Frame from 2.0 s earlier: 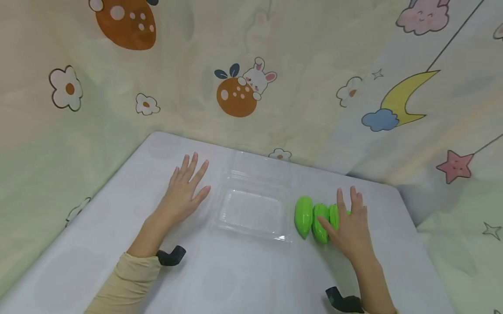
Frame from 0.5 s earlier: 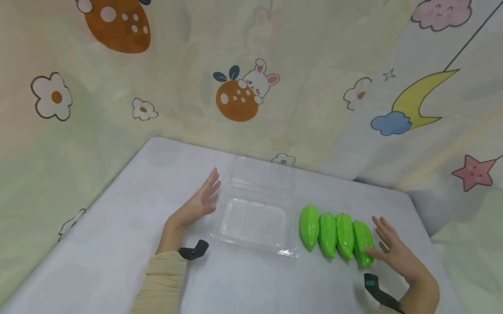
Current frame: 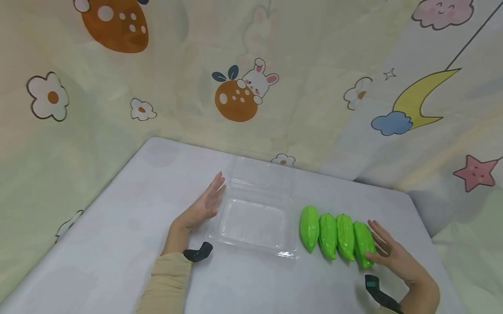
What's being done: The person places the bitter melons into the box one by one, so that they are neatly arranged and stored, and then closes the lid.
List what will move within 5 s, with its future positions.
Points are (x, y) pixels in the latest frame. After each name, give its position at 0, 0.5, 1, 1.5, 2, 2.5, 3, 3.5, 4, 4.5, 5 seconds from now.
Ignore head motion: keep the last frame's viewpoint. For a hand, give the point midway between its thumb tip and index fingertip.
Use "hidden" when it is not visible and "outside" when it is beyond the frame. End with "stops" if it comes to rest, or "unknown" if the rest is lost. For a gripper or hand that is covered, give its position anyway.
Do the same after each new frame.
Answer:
green bitter melon: (364, 243) (364, 243) (364, 243) (363, 243) (362, 242) (361, 241) (361, 240) (361, 239) (362, 238) (362, 234) (361, 229)
right hand: (370, 236) (368, 239) (366, 241) (366, 242) (366, 241) (363, 240) (363, 239) (363, 238) (365, 236) (365, 233) (364, 228)

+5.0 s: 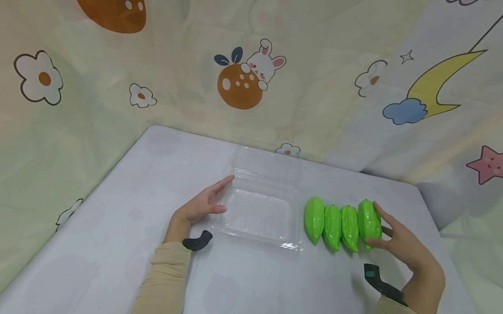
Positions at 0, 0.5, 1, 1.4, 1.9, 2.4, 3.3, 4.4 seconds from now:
green bitter melon: (369, 223) (369, 220) (368, 216) (363, 210) (353, 201) (336, 195) (307, 186) (259, 194)
right hand: (372, 222) (372, 219) (370, 215) (366, 208) (360, 198) (344, 193) (314, 184) (263, 192)

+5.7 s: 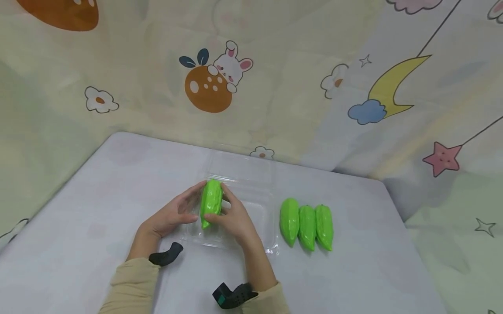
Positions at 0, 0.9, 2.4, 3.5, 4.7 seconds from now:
right hand: (213, 199) (210, 206) (211, 209) (212, 209) (226, 201)

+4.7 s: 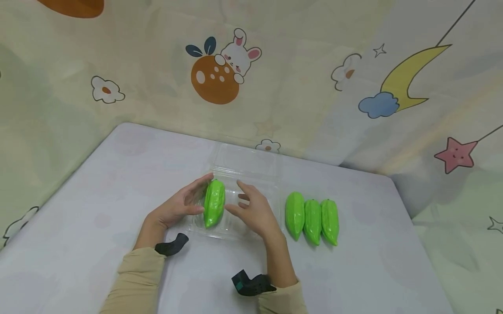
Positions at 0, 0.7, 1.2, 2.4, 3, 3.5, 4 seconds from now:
right hand: (232, 194) (258, 192) (285, 195) (338, 207) (339, 213) (335, 215) (333, 217)

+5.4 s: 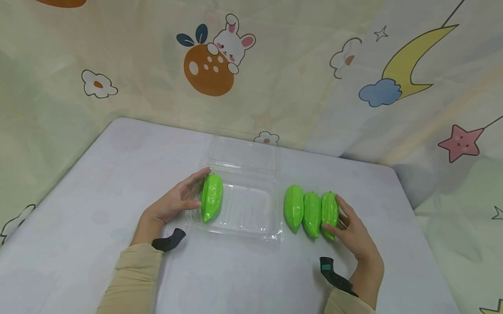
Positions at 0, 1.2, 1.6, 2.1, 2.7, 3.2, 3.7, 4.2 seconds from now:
green bitter melon: (330, 215) (332, 214) (334, 213) (334, 209) (330, 206) (325, 203) (320, 199) (305, 194)
right hand: (332, 210) (335, 209) (337, 207) (337, 204) (333, 200) (326, 198) (321, 195) (306, 191)

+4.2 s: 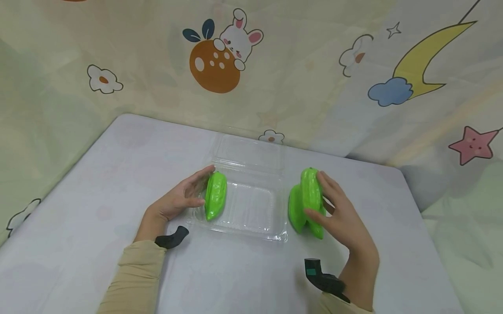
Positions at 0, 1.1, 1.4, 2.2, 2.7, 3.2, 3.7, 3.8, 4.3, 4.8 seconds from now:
green bitter melon: (311, 194) (272, 193) (262, 194) (247, 195) (243, 196) (242, 200) (242, 201) (242, 201) (240, 203) (238, 203)
right hand: (313, 191) (272, 192) (262, 193) (245, 191) (241, 192) (239, 195) (240, 194) (241, 195) stops

